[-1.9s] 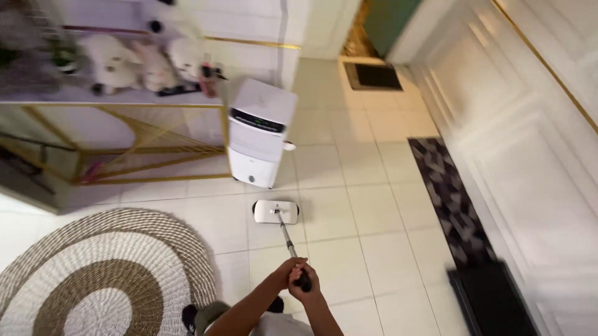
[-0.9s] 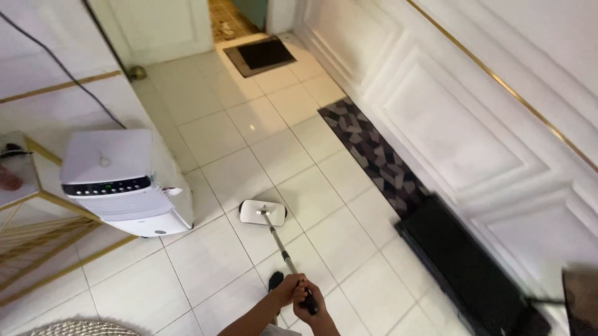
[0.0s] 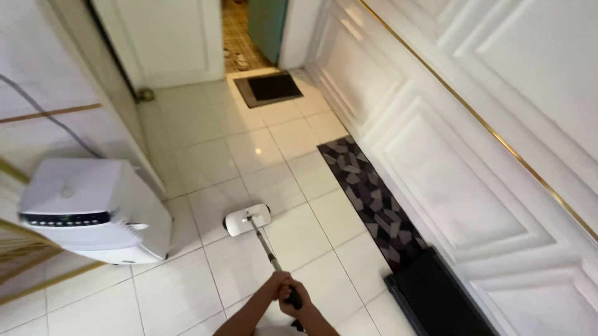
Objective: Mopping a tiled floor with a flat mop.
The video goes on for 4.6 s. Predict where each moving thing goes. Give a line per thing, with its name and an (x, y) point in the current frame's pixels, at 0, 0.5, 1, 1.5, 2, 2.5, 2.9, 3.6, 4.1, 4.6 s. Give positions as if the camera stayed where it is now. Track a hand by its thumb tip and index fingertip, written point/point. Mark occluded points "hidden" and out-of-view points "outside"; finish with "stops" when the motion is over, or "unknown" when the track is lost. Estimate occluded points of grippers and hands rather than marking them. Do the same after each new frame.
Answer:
flat mop with white head and metal pole: (249, 220) (310, 228) (312, 205) (327, 180) (336, 171) (327, 176) (319, 170) (309, 151) (291, 137) (278, 108)
left hand: (294, 272)/(289, 277) (329, 298)/(325, 301) (327, 279)/(323, 282) (343, 241)/(328, 233) (355, 236)/(349, 237) (358, 241)/(347, 240) (357, 230)/(347, 229) (348, 212)/(351, 219) (321, 191)/(326, 198) (298, 152)/(303, 157)
right hand: (286, 277)/(288, 280) (326, 296)/(328, 301) (325, 273)/(323, 278) (344, 238)/(340, 241) (360, 235)/(353, 234) (369, 250)/(362, 253) (366, 244)/(366, 241) (348, 215)/(348, 209) (319, 194)/(319, 188) (295, 160)/(297, 158)

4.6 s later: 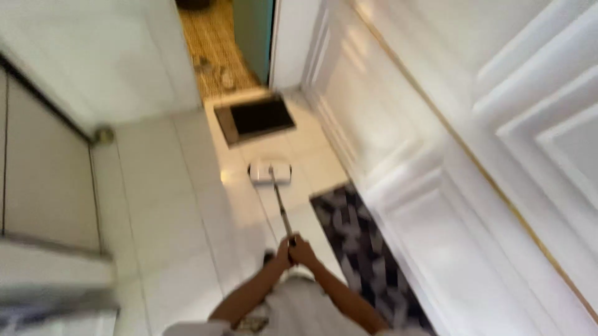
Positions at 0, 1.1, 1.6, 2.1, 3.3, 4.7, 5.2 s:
flat mop with white head and metal pole: (271, 173) (251, 152) (271, 179) (266, 218) (392, 281) outside outside
left hand: (293, 232)/(300, 240) (281, 205)/(283, 213) (286, 225)/(287, 234) (282, 289)/(278, 295) (334, 330)/(328, 323) outside outside
right hand: (289, 245)/(293, 238) (276, 213)/(276, 216) (283, 232)/(282, 234) (274, 295)/(275, 299) (332, 331)/(331, 331) outside outside

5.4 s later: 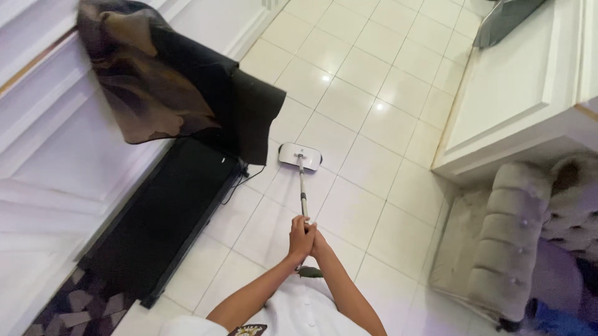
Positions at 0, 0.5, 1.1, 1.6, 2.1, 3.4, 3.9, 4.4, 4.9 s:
flat mop with white head and metal pole: (301, 158) (290, 115) (266, 76) (276, 36) (278, 2) outside outside outside outside
left hand: (315, 224)/(309, 219) (306, 182)/(305, 185) (281, 122)/(282, 125) (288, 85)/(288, 84) (299, 47)/(297, 48) outside outside outside outside
right hand: (305, 223)/(300, 226) (302, 186)/(296, 186) (288, 138)/(281, 140) (291, 105)/(285, 106) (297, 74)/(291, 73) outside outside outside outside

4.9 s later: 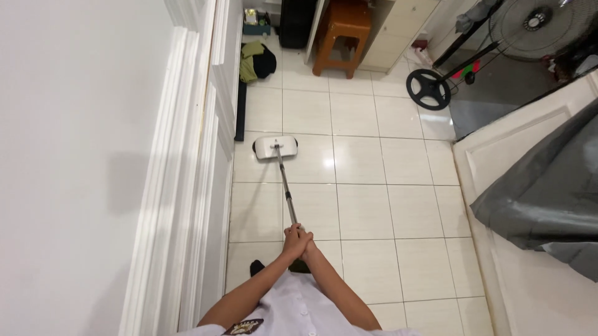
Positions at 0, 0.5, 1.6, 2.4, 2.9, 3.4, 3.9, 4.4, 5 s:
flat mop with white head and metal pole: (277, 147) (282, 98) (290, 34) (281, 24) (310, 59) (330, 94) (340, 91) (352, 62) (352, 47)
left hand: (312, 232)/(297, 221) (313, 153)/(305, 155) (307, 73)/(304, 82) (298, 66)/(296, 71) (320, 117)/(316, 123) (326, 166)/(325, 177) (335, 160)/(332, 172) (344, 114)/(338, 123) (336, 82)/(329, 87)
right hand: (296, 225)/(286, 225) (304, 169)/(294, 170) (303, 86)/(301, 87) (298, 64)/(297, 67) (320, 117)/(317, 118) (328, 162)/(324, 162) (337, 153)/(334, 154) (343, 107)/(341, 107) (330, 87)/(329, 89)

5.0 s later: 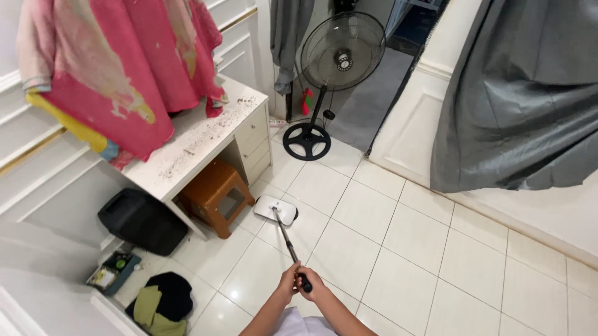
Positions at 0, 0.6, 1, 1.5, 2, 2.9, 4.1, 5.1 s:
flat mop with white head and metal pole: (276, 211) (307, 233) (331, 253) (344, 257) (320, 200) (308, 162) (354, 246) (363, 195)
left hand: (300, 262)/(299, 274) (356, 309)/(353, 318) outside outside (373, 281)/(375, 288) (326, 250)/(329, 254) outside (390, 254)/(391, 251)
right hand: (297, 269)/(299, 272) (350, 311)/(350, 314) outside outside (374, 290)/(372, 274) (333, 230)/(335, 231) (372, 335)/outside (378, 253)/(369, 251)

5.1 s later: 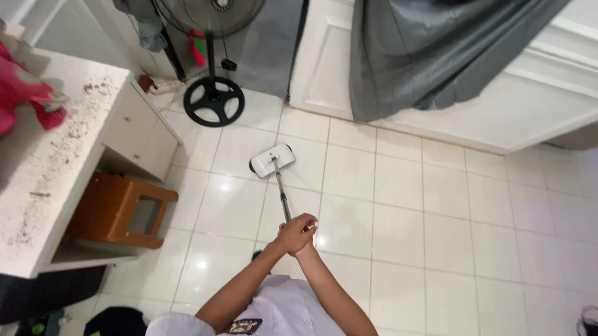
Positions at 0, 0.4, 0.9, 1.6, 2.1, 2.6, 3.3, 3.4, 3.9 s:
flat mop with white head and metal pole: (273, 161) (271, 125) (272, 87) (269, 73) (264, 100) (266, 131) (273, 126) (275, 121) (283, 97)
left hand: (315, 228)/(316, 222) (314, 185)/(314, 176) (320, 130)/(320, 123) (313, 120)/(313, 118) (295, 158)/(297, 154) (295, 196)/(298, 191) (301, 188)/(301, 183) (303, 182)/(304, 177) (317, 130)/(312, 127)
right hand: (307, 217)/(297, 219) (297, 184)/(292, 185) (302, 140)/(291, 141) (295, 129)/(287, 132) (284, 160)/(277, 166) (290, 190)/(283, 195) (296, 185)/(288, 186) (298, 181)/(289, 181) (304, 142)/(297, 143)

